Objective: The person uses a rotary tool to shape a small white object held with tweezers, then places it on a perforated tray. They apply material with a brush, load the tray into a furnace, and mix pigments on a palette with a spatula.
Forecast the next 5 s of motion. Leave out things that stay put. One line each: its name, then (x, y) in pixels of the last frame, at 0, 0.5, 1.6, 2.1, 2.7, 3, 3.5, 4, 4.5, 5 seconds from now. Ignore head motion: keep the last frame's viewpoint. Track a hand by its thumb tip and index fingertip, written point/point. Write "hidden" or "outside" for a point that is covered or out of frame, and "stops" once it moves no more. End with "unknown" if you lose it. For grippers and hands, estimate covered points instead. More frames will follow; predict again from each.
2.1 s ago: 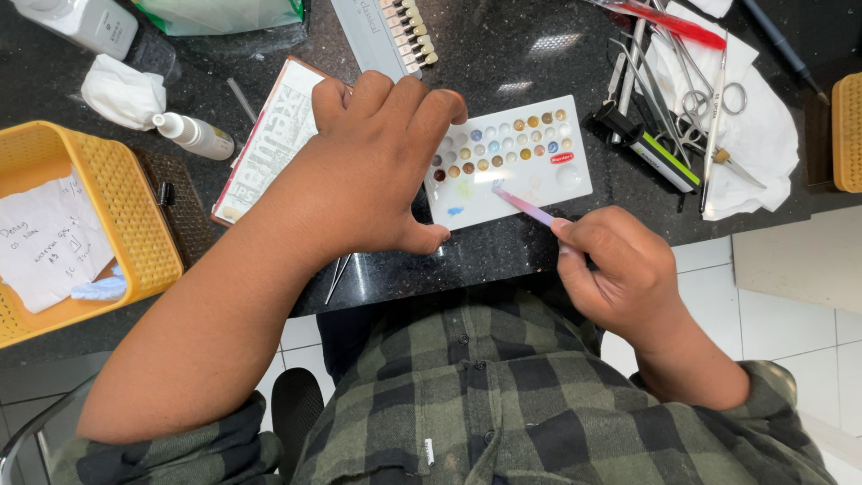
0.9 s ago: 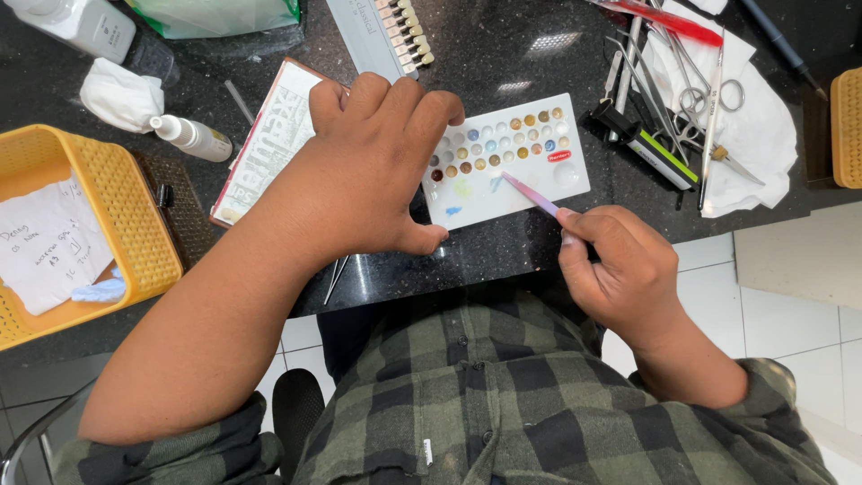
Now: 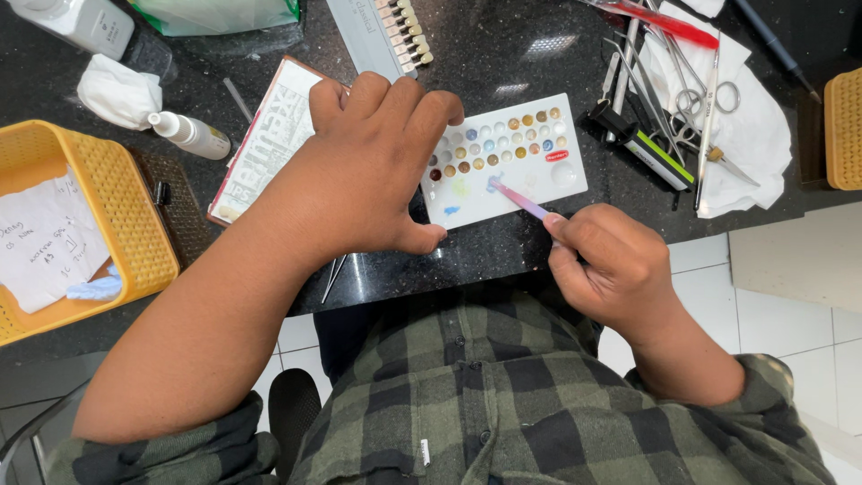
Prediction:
right hand: (563, 236)/(557, 228) (573, 232)/(567, 221) (568, 226)/(560, 215) (574, 220)/(572, 215) (557, 236)/(558, 233) (558, 240)/(556, 234) (559, 242)/(554, 238) (556, 237)/(556, 236) (572, 220)/(573, 210) (565, 230)/(562, 216)

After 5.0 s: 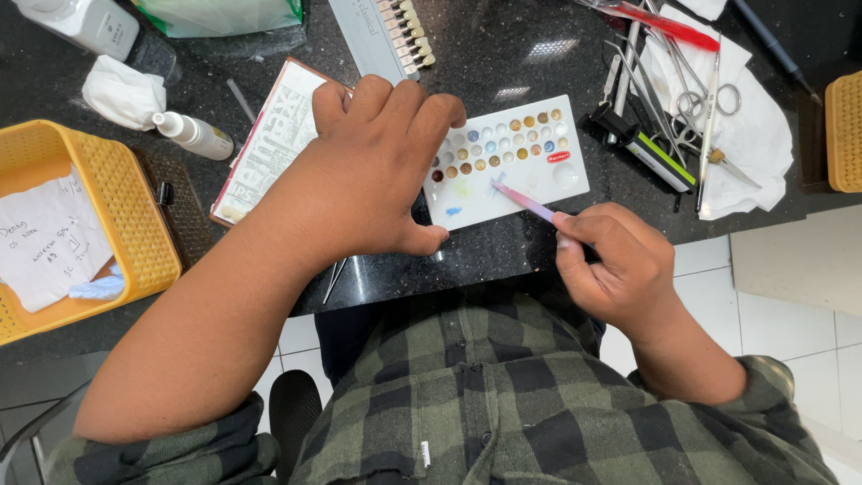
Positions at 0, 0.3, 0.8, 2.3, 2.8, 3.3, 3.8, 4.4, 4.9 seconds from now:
right hand: (567, 232)/(564, 219) (572, 234)/(567, 223) (565, 234)/(563, 228) (566, 231)/(563, 225) (558, 237)/(561, 237) (553, 233)/(557, 235) (573, 219)/(570, 208) (573, 220)/(569, 212) (570, 225)/(564, 214)

